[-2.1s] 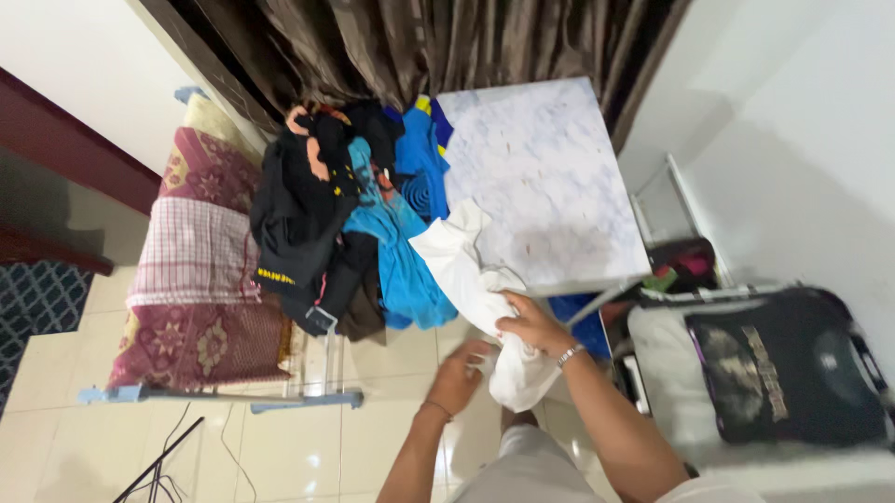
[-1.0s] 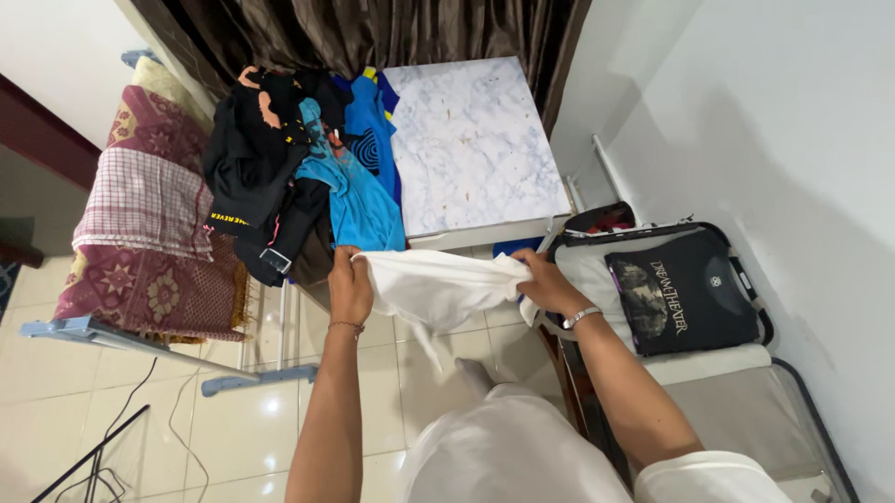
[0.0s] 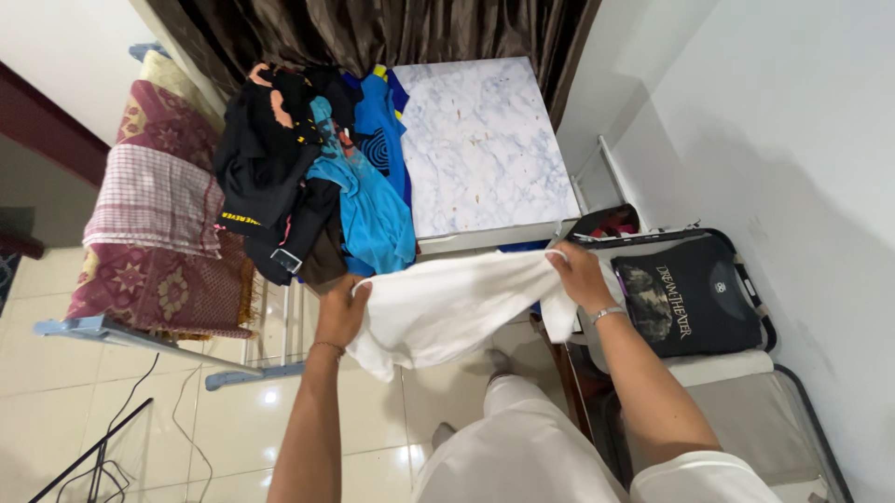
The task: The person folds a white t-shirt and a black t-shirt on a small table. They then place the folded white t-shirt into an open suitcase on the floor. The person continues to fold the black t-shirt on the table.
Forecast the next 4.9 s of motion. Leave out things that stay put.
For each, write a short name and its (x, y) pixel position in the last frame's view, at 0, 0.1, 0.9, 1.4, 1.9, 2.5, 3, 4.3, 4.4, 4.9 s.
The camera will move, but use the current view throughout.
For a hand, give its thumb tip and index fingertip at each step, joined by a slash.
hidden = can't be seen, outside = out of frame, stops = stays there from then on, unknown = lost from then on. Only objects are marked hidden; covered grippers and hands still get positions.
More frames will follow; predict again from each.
white t-shirt: (454, 307) (453, 288) (479, 128) (471, 141) (468, 128) (465, 114) (473, 139) (458, 127) (466, 126) (475, 108)
left hand: (367, 284)/(364, 283) (363, 259)/(361, 258) (381, 95)/(379, 99) (429, 129)/(419, 110) (423, 90)/(410, 71) (440, 152)/(422, 132) (409, 213)/(396, 209) (396, 198)/(388, 198) (401, 204)/(395, 205) (410, 201)/(399, 199)
right hand: (547, 253)/(552, 256) (551, 227)/(561, 228) (560, 66)/(563, 72) (508, 113)/(510, 98) (490, 81)/(496, 63) (517, 143)/(527, 121) (513, 224)/(516, 198) (383, 96)/(376, 88) (372, 100)/(365, 92) (384, 69)/(384, 65)

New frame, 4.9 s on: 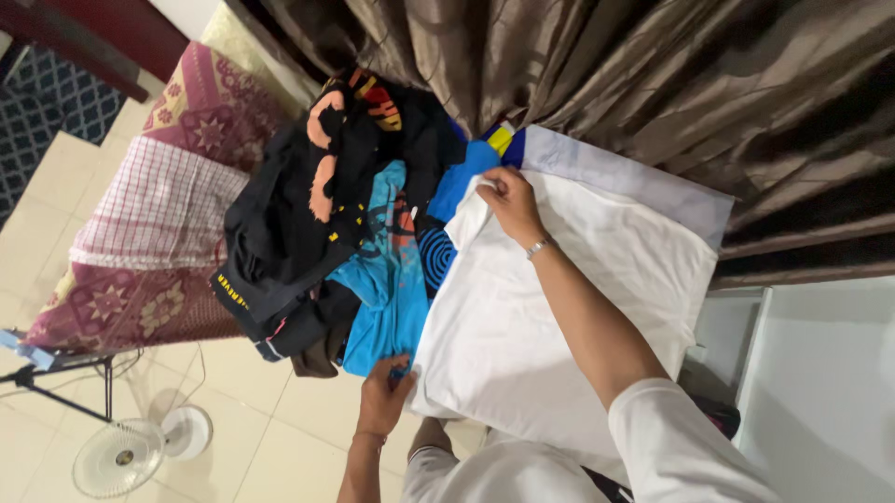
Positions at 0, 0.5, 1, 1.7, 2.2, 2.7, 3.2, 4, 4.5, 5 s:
white t-shirt: (557, 307) (568, 312) (575, 317) (575, 324) (579, 304) (584, 301) (576, 298) (572, 305) (575, 336) (562, 349)
left hand: (413, 374)/(405, 358) (444, 384)/(436, 377) (462, 412)/(456, 399) (480, 323)/(476, 304) (491, 269)/(483, 263) (528, 247)/(542, 224) (529, 197)/(544, 172) (462, 350)/(467, 332) (446, 430)/(447, 420) (434, 413)/(429, 406)
right hand: (478, 187)/(482, 179) (576, 210)/(576, 214) (547, 257)/(551, 225) (585, 299)/(577, 278) (544, 180)/(548, 178) (589, 235)/(601, 219) (608, 242)/(616, 226) (551, 256)/(560, 232) (455, 397)/(466, 397) (462, 422)/(460, 419)

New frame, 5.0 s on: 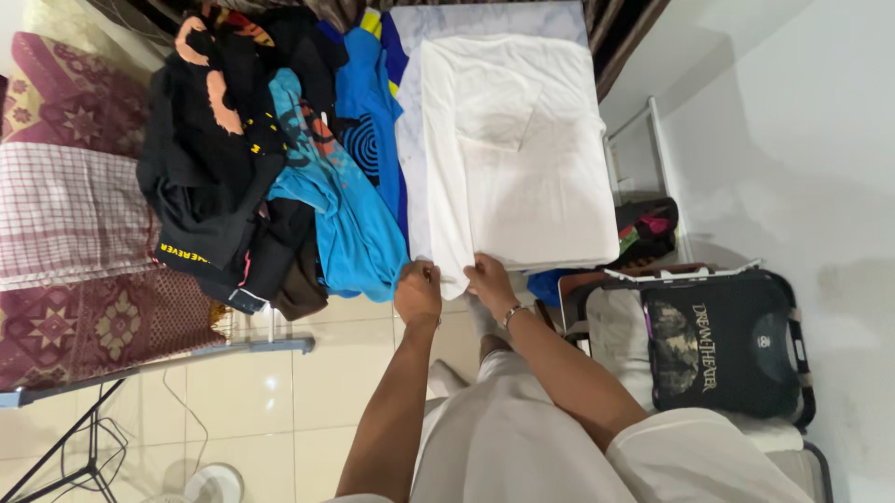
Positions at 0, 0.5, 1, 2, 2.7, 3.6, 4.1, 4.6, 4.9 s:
white t-shirt: (515, 156) (513, 159) (520, 161) (511, 126) (511, 125) (518, 110) (532, 100) (527, 97) (522, 108)
left hand: (435, 267)/(429, 265) (440, 282)/(434, 280) (436, 283)/(437, 277) (453, 198)/(436, 172) (480, 224)/(453, 198) (468, 169)/(457, 153) (451, 62)/(449, 34) (460, 65)/(448, 39) (522, 121)/(511, 106)
right hand: (464, 269)/(461, 269) (472, 285)/(473, 284) (482, 289)/(482, 279) (436, 103)/(430, 69) (437, 111)/(432, 74) (471, 92)/(470, 54) (473, 74)/(471, 36) (476, 73)/(474, 38) (510, 60)/(505, 41)

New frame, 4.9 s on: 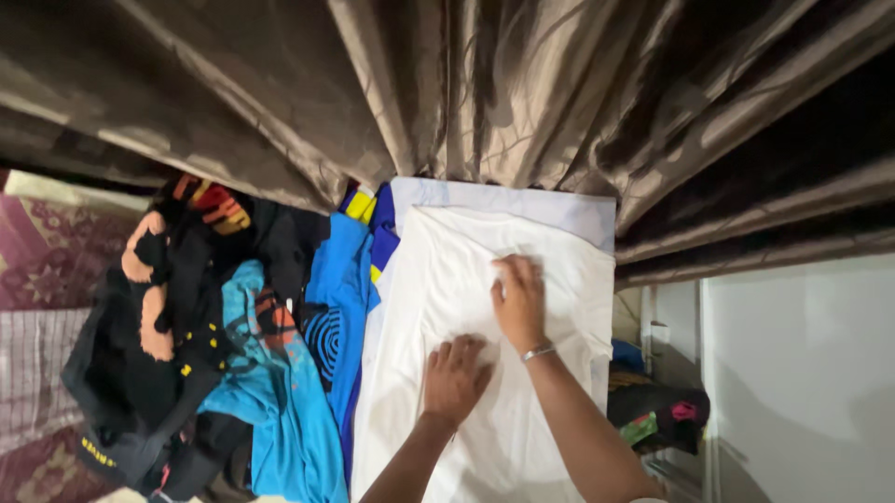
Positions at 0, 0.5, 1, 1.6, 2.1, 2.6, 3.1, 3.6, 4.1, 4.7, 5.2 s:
white t-shirt: (489, 356) (480, 380) (486, 370) (482, 367) (475, 362) (461, 371) (441, 408) (451, 440) (457, 435) (442, 406) (443, 388)
left hand: (486, 369)/(479, 348) (435, 347)/(434, 344) (404, 333)/(395, 330) (384, 334)/(380, 333) (377, 356)/(377, 346) (375, 470)/(367, 433) outside/(348, 501) outside outside/(359, 485) (404, 316)/(429, 310) (407, 277)/(411, 276)
right hand: (495, 284)/(494, 265) (483, 276)/(488, 262) (414, 262)/(414, 248) (412, 252)/(421, 251) (403, 276)/(405, 260) (377, 309)/(384, 263) outside/(368, 479) outside outside/(461, 498) (354, 497)/(365, 493) (346, 494)/(356, 488)

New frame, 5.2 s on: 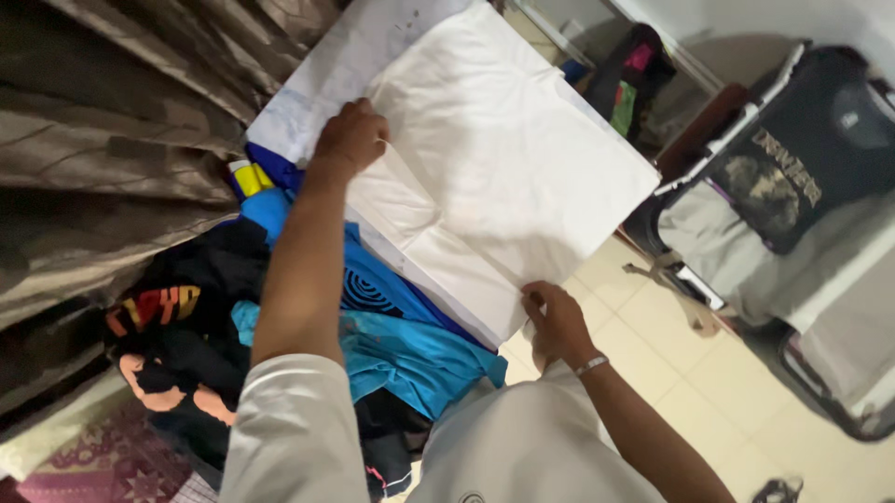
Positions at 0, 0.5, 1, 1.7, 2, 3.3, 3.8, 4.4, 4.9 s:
white t-shirt: (496, 168) (477, 165) (471, 171) (490, 189) (533, 174) (513, 161) (506, 168) (496, 179) (505, 179)
left hand: (381, 142)/(382, 138) (346, 142)/(340, 133) (333, 183)/(326, 180) (385, 203)/(377, 178) (502, 269)/(506, 253) (602, 52)/(601, 43) (588, 60)/(584, 58) (451, 105)/(432, 98) (429, 124)/(412, 128)
right hand: (526, 301)/(527, 292) (520, 298)/(523, 279) (404, 242)/(411, 253) (515, 270)/(512, 257) (603, 289)/(607, 269) (680, 202)/(694, 171) (682, 218)/(687, 202) (638, 257)/(635, 241) (624, 261)/(619, 243)

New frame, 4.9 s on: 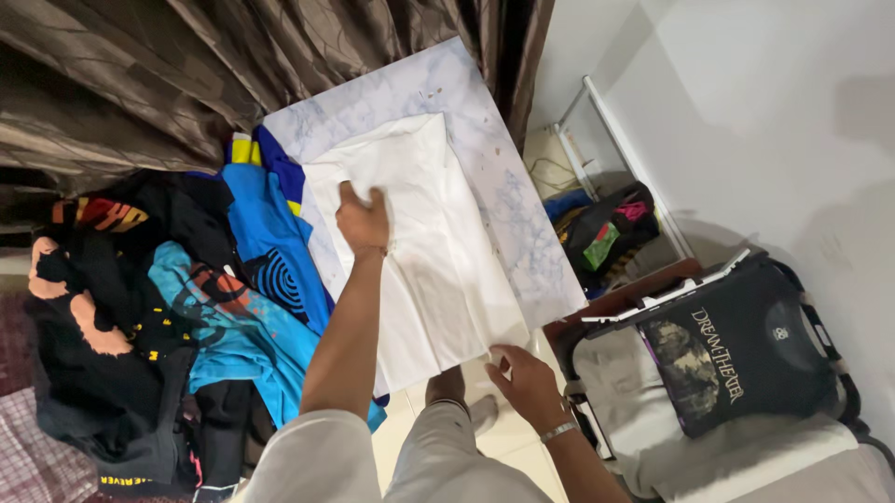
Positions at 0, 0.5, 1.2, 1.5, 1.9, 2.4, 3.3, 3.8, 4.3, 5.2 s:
white t-shirt: (417, 254) (410, 253) (400, 254) (398, 247) (399, 252) (402, 255) (421, 253) (425, 275) (421, 258) (410, 252)
left hand: (374, 189)/(360, 187) (407, 165)/(396, 155) (351, 195)/(342, 198) (325, 187)/(315, 187) (359, 174)/(342, 147) (426, 137)/(420, 131) (480, 332)/(468, 293) (520, 375)/(518, 337) (493, 355)/(499, 326) (374, 239)/(364, 247)
right hand: (491, 365)/(495, 349) (504, 299)/(512, 287) (476, 338)/(480, 336) (471, 335)/(476, 335) (489, 321)/(499, 306) (514, 329)/(521, 327) (522, 371)/(528, 371) (544, 384)/(547, 374) (531, 325)/(544, 296) (371, 199)/(357, 183)

